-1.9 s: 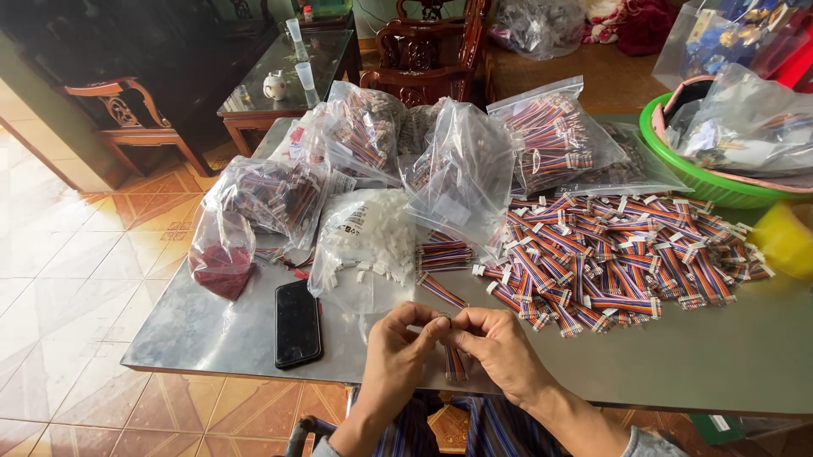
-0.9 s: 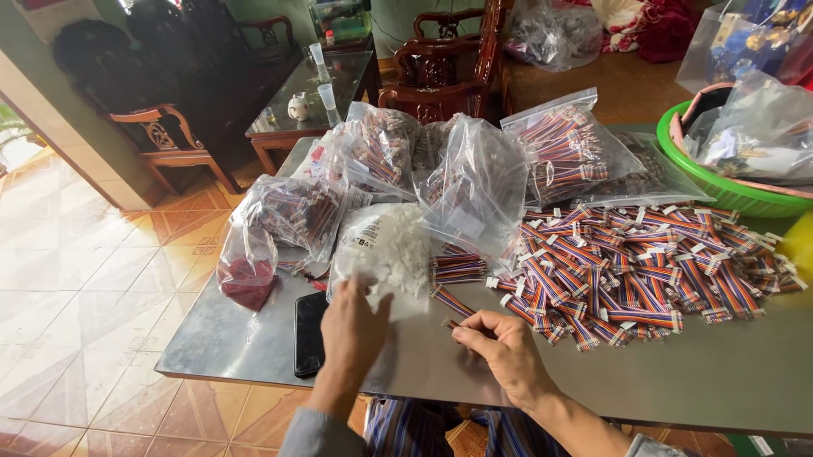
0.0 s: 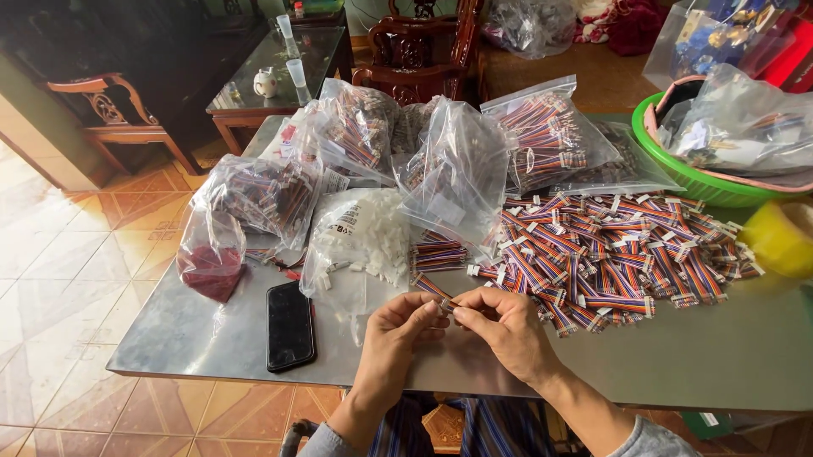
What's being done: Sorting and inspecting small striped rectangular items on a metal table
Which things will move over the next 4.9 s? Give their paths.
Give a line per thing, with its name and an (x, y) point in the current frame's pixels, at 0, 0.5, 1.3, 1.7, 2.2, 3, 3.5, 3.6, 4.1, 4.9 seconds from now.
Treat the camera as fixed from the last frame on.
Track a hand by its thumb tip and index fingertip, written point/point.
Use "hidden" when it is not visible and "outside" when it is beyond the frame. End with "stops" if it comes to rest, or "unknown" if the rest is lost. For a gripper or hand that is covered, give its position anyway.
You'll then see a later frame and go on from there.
left hand: (434, 305)/(439, 303) (430, 303)/(438, 299) (440, 315)/(449, 308) (441, 322)/(447, 310) (438, 321)/(446, 312) (438, 318)/(445, 308) (436, 308)/(439, 322) (438, 308)/(438, 329) (432, 304)/(429, 330) (423, 306)/(430, 302)
right hand: (456, 310)/(447, 315) (451, 316)/(449, 326) (458, 321)/(464, 339) (459, 318)/(463, 332) (452, 319)/(453, 325) (447, 322)/(452, 329) (443, 324)/(440, 325) (445, 317)/(445, 325) (441, 323)/(444, 331) (453, 316)/(463, 286)

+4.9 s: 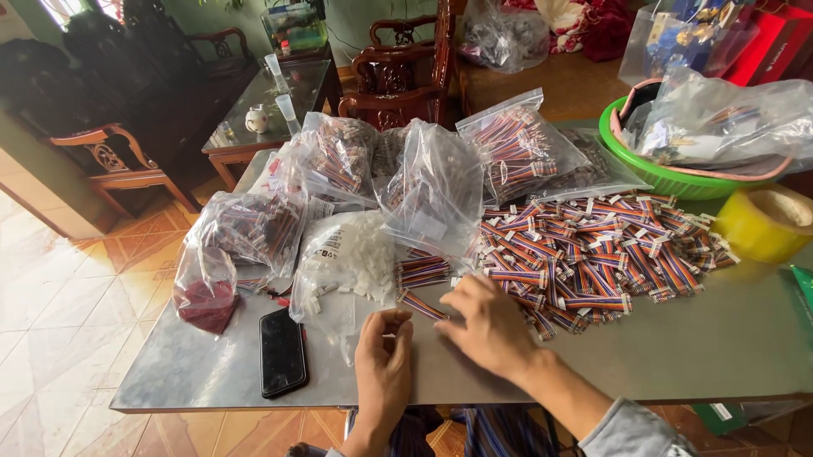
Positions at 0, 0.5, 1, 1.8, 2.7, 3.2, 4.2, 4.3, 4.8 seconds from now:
striped ribbon cable: (424, 307) (435, 326) (435, 316) (435, 363) (448, 368) (424, 330) (430, 320) (431, 325) (429, 327)
left hand: (404, 324)/(411, 320) (415, 337)/(424, 325) (434, 346)/(413, 308) (421, 328)/(423, 335) (426, 333)/(416, 342) (412, 326)/(411, 338) (393, 330)/(402, 320) (403, 331)/(413, 324) (400, 320)/(411, 306)
right hand: (436, 331)/(443, 301) (450, 322)/(462, 331) (423, 335)/(425, 334) (412, 341)/(428, 359) (424, 346)/(440, 358) (416, 338)/(415, 344) (425, 325)/(429, 335) (426, 328)/(421, 334) (427, 329)/(428, 339)

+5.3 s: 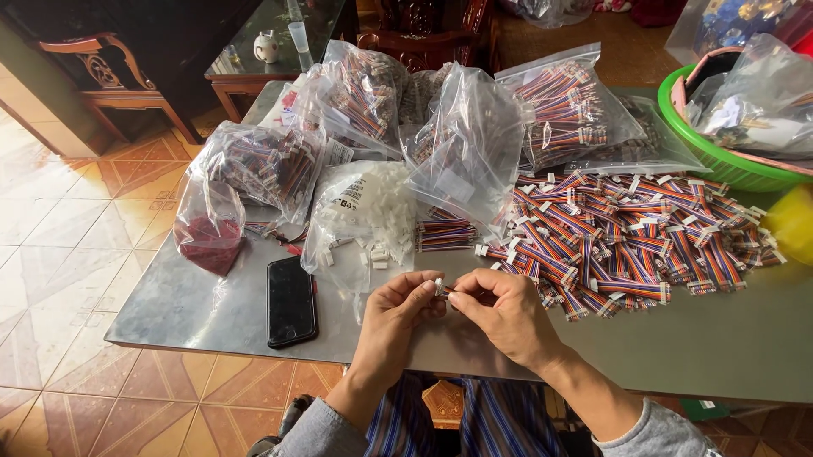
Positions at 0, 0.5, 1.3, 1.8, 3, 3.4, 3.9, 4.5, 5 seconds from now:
left hand: (433, 284)/(440, 277) (437, 287)/(447, 282) (441, 305)/(448, 291) (438, 299)/(446, 291) (441, 297)/(447, 290) (440, 298)/(449, 290) (439, 291)/(445, 284) (442, 290)/(444, 305) (440, 288)/(437, 307)
right hand: (453, 296)/(454, 305) (453, 296)/(461, 315) (467, 304)/(469, 319) (455, 299)/(459, 310) (450, 299)/(457, 307) (451, 306)/(455, 314) (451, 303)/(455, 312) (446, 294)/(449, 309) (445, 301)/(448, 313)

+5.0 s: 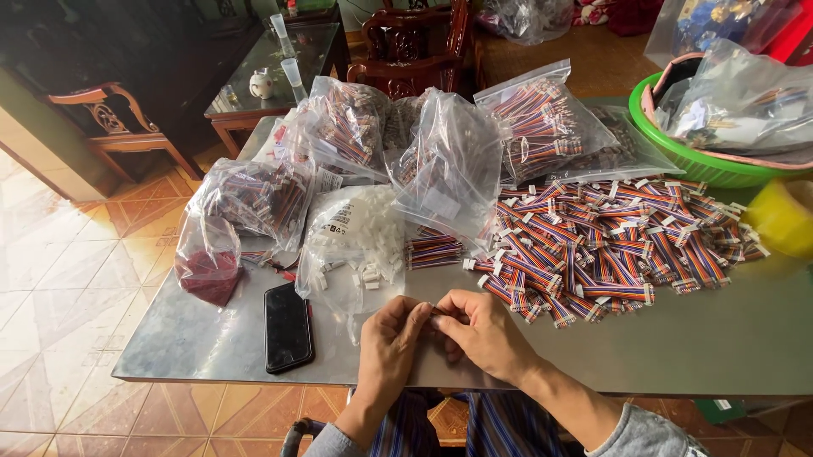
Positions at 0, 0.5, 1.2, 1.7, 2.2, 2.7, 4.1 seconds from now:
striped ribbon cable: hidden hidden hidden (447, 278) (445, 291) (449, 332) (436, 304)
small bunch of striped ribbon cables: (433, 251) (433, 251) (442, 259) (429, 278) stops
left hand: (427, 306)/(427, 325) (429, 284)/(427, 248) (421, 257)/(421, 253) (431, 308)/(436, 300) (446, 322)/(428, 299) (441, 310)/(436, 299) (382, 294)/(380, 284)
right hand: (433, 318)/(436, 330) (467, 294)/(469, 271) (468, 282)/(476, 278) (438, 293)/(440, 308) (436, 309)/(438, 310) (436, 313)/(439, 319) (439, 307)/(438, 315)

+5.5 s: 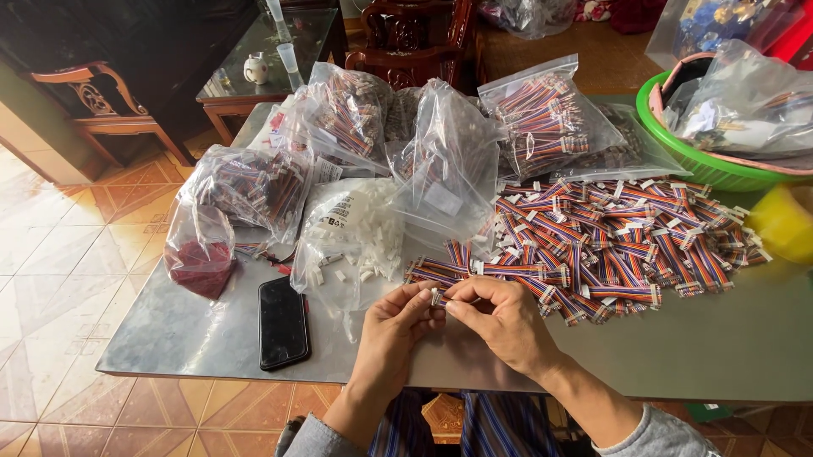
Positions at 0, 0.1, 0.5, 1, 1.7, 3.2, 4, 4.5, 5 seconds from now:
striped ribbon cable: (450, 301) (449, 301) (451, 301) (456, 308) (449, 312) (444, 305) (445, 306) (498, 278) hidden
left hand: (430, 292)/(435, 290) (430, 293)/(437, 289) (431, 294)/(441, 293) (438, 302)/(444, 296) (432, 313)/(440, 302) (433, 297)/(436, 310) (431, 297)/(431, 317) (420, 290)/(438, 264) (404, 251)/(423, 257)
right hand: (449, 303)/(448, 318) (449, 304)/(446, 317) (450, 305)/(453, 317) (452, 308)/(456, 323) (446, 315)/(451, 324) (441, 312)/(441, 312) (437, 311)/(446, 326) (480, 290)/(492, 268) (485, 286)/(488, 258)

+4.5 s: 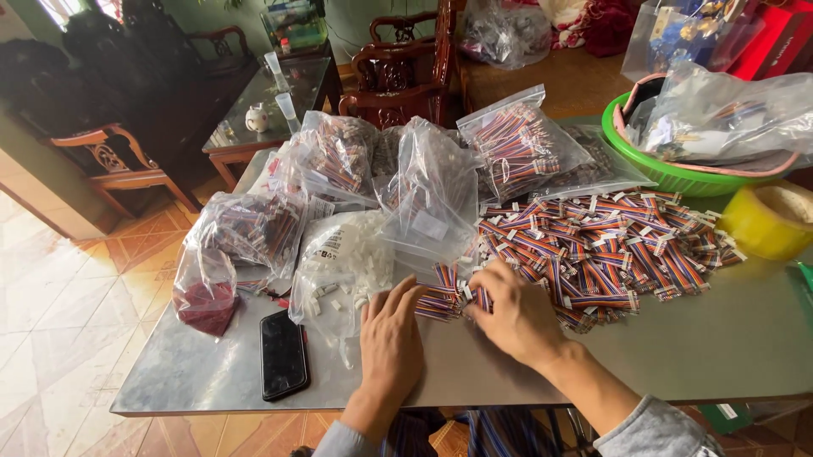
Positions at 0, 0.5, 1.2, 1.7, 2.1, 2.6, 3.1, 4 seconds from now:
striped ribbon cable: hidden hidden (429, 270) (415, 316) (428, 318) (444, 337) (438, 373) (427, 320)
left hand: (409, 315)/(424, 289) (394, 279)/(413, 283) (400, 279)/(408, 277) (420, 332)/(404, 310) (432, 341)/(417, 308) (447, 358)/(432, 311) (426, 333)/(427, 338) (361, 302)/(349, 299)
right hand: (467, 311)/(476, 289) (472, 307)/(473, 280) (470, 304)/(474, 284) (469, 296)/(468, 284) (426, 340)/(427, 338) (435, 326)/(434, 325) (420, 345)/(424, 357) (430, 326)/(431, 334)

